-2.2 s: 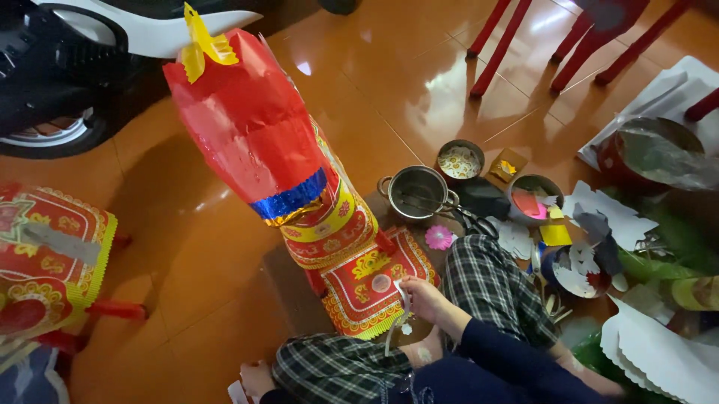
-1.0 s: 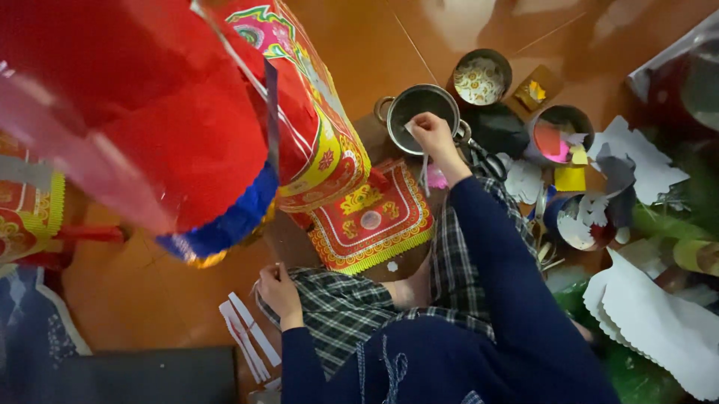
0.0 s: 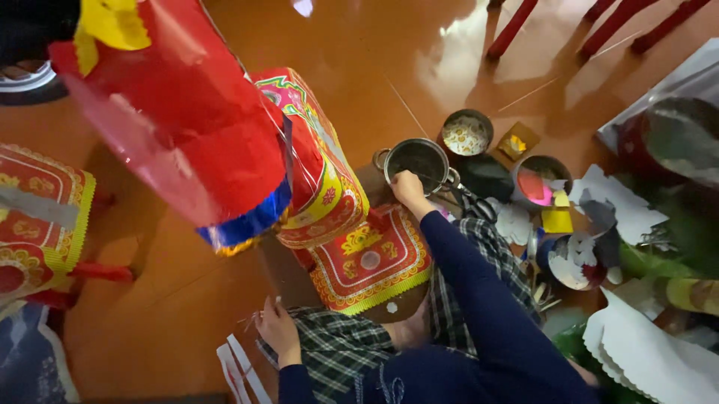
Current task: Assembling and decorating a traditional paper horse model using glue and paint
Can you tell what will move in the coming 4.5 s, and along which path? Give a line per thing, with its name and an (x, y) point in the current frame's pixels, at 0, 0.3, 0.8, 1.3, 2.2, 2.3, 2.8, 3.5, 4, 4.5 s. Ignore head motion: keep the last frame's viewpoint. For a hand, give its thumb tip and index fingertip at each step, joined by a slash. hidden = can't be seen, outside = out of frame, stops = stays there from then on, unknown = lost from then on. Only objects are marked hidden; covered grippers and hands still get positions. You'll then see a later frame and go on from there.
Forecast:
white paper strip tassel: (397, 204) (390, 199) (373, 250) (343, 288) (350, 281) (336, 301) (349, 284) (299, 261) (305, 291) (282, 296)
white paper strip tassel: (249, 320) (273, 314) (338, 296) (335, 310) (329, 301) (324, 304) (318, 297) (149, 254) hidden hidden
left hand: (276, 305)/(269, 295) (290, 284)/(289, 280) (349, 279)/(343, 263) (347, 283)/(341, 268) (341, 287)/(339, 264) (340, 284)/(337, 262) (322, 286)/(317, 264) (165, 245)/(137, 237) (185, 243)/(149, 236) (190, 270)/(139, 253)
right hand: (393, 184)/(392, 185) (390, 192)/(387, 190) (362, 242)/(362, 230) (359, 277)/(346, 278) (358, 273)/(338, 268) (351, 286)/(332, 285) (359, 264)/(336, 257) (289, 222)/(269, 193) (270, 234)/(250, 205) (267, 234)/(235, 214)

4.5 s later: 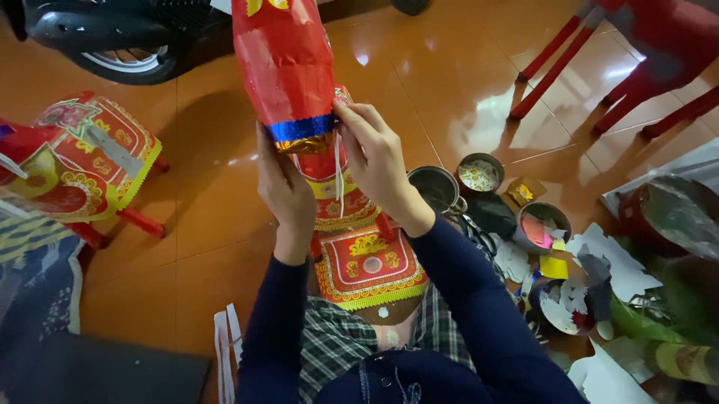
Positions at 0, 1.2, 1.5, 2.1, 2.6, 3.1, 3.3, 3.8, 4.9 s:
white paper strip tassel: (339, 172) (335, 160) (337, 169) (335, 164) (334, 170) (326, 184) (320, 187) (320, 187) (348, 163)
white paper strip tassel: hidden (293, 166) (294, 167) (298, 175) (296, 178) (302, 137) (302, 124) hidden (297, 191)
left hand: (277, 151)/(255, 123) (270, 170)/(253, 122) (275, 172)/(257, 123) (276, 175)/(260, 126) (256, 175)/(259, 137) (264, 162)/(250, 136) (266, 163)/(262, 140) (272, 158)/(258, 129) (269, 168)/(259, 134)
right hand: (342, 123)/(331, 99) (350, 130)/(335, 110) (347, 133)/(329, 113) (346, 134)/(328, 116) (343, 129)/(329, 113) (342, 131)/(336, 111) (340, 133)/(333, 114) (346, 136)/(330, 122) (361, 140)/(346, 126)

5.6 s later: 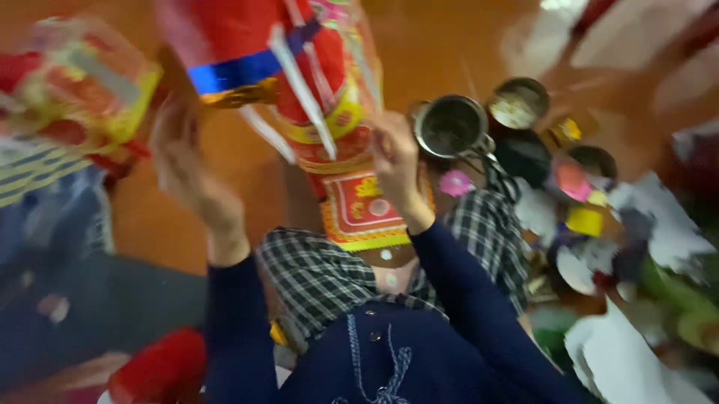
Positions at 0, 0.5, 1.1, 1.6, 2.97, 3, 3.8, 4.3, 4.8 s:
small paper flower cutout: (385, 255) (385, 255) hidden hidden hidden hidden hidden hidden (312, 222)
left hand: (183, 141)/(162, 106) (352, 244)/(349, 241) (372, 247)/(372, 241) (377, 252)/(376, 241) (311, 240)/(312, 229) (309, 238)/(310, 229) (309, 234)/(309, 229) (310, 228)/(312, 227) (308, 222)/(310, 215)
right hand: (374, 131)/(365, 120) (411, 222)/(411, 221) (388, 252)/(387, 244) (373, 250)/(371, 238) (503, 124)/(502, 122) (503, 122)/(503, 119) (505, 114)/(504, 121) (520, 96)/(514, 101) (473, 101)/(473, 96)

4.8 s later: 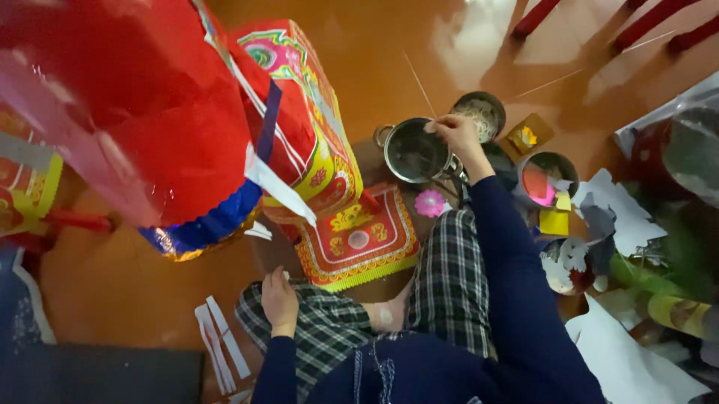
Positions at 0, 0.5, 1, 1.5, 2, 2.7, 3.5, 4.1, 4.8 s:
small paper flower cutout: (285, 275) (285, 277) (285, 278) (287, 278) (286, 278) (331, 257) stops
small paper flower cutout: (430, 127) (398, 159) (392, 168) (391, 162) (380, 187) (354, 249) (339, 267) (337, 262) (341, 261)
left hand: (281, 276)/(281, 267) (280, 277)/(282, 270) (281, 275)/(279, 269) (281, 276)/(279, 269) (282, 278)/(280, 278) (325, 252)/(327, 248) (330, 270)/(330, 254) (337, 268)/(329, 250) (335, 264)/(327, 249)
right hand: (432, 127)/(432, 121) (400, 155)/(398, 151) (391, 169)/(391, 164) (391, 160)/(390, 160) (397, 171)/(393, 171) (358, 255)/(356, 247) (345, 278)/(328, 274) (349, 271)/(331, 268) (346, 271)/(332, 260)

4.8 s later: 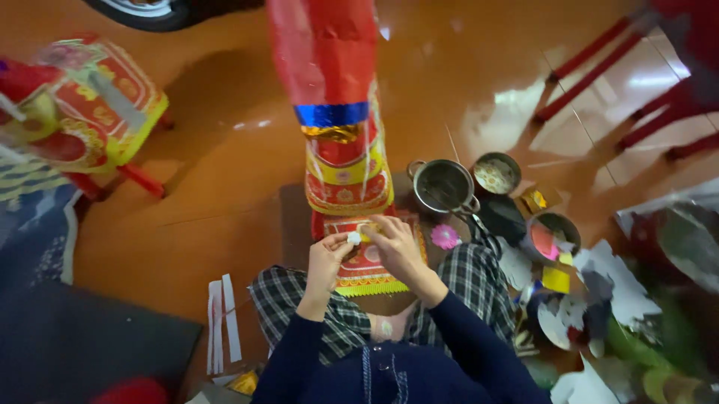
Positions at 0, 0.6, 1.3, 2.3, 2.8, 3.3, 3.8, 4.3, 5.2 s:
small paper flower cutout: (353, 238) (266, 106) hidden hidden hidden hidden hidden hidden hidden
small paper flower cutout: (366, 232) (366, 98) hidden hidden hidden hidden hidden hidden (370, 88)
left hand: (356, 244)/(352, 232) (267, 117)/(253, 103) (282, 120)/(272, 98) (267, 150)/(249, 131) (305, 279)/(306, 273) (311, 277)/(315, 273) (310, 277)/(311, 274) (309, 276)/(310, 273) (300, 278)/(301, 281)
right hand: (368, 242)/(359, 230) (379, 119)/(371, 98) (360, 116)/(354, 93) (385, 164)/(385, 147) (466, 271)/(467, 273) (552, 320)/(548, 316) (546, 309)/(549, 306) (556, 309)/(563, 306) (546, 312)/(545, 310)

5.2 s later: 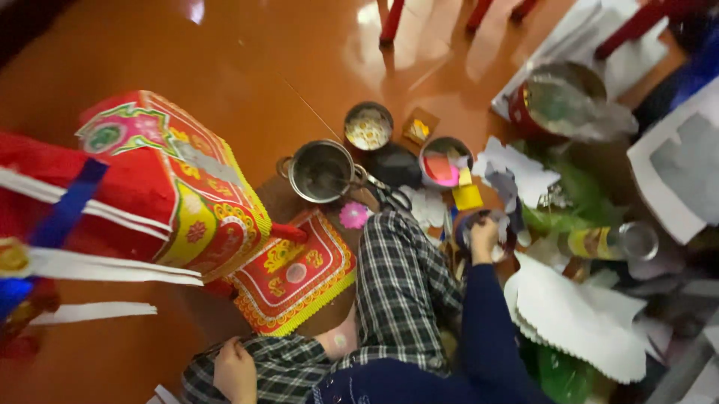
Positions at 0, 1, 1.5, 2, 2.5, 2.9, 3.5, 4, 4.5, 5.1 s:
paper eye cutout: hidden hidden hidden (276, 324) (154, 331) outside outside outside outside outside
paper eye cutout: hidden hidden hidden (284, 308) (289, 300) (298, 294) (204, 272) outside outside outside
left hand: (236, 342)/(241, 341) (244, 338)/(248, 331) (308, 306)/(300, 288) (279, 320)/(281, 318) (156, 341)/(151, 333) outside outside outside outside outside
right hand: (478, 223)/(476, 221) (485, 218)/(482, 214) (371, 251)/(368, 241) (284, 301)/(272, 309) (287, 310)/(286, 304) (297, 295)/(294, 295) (201, 269)/(192, 268) outside outside outside

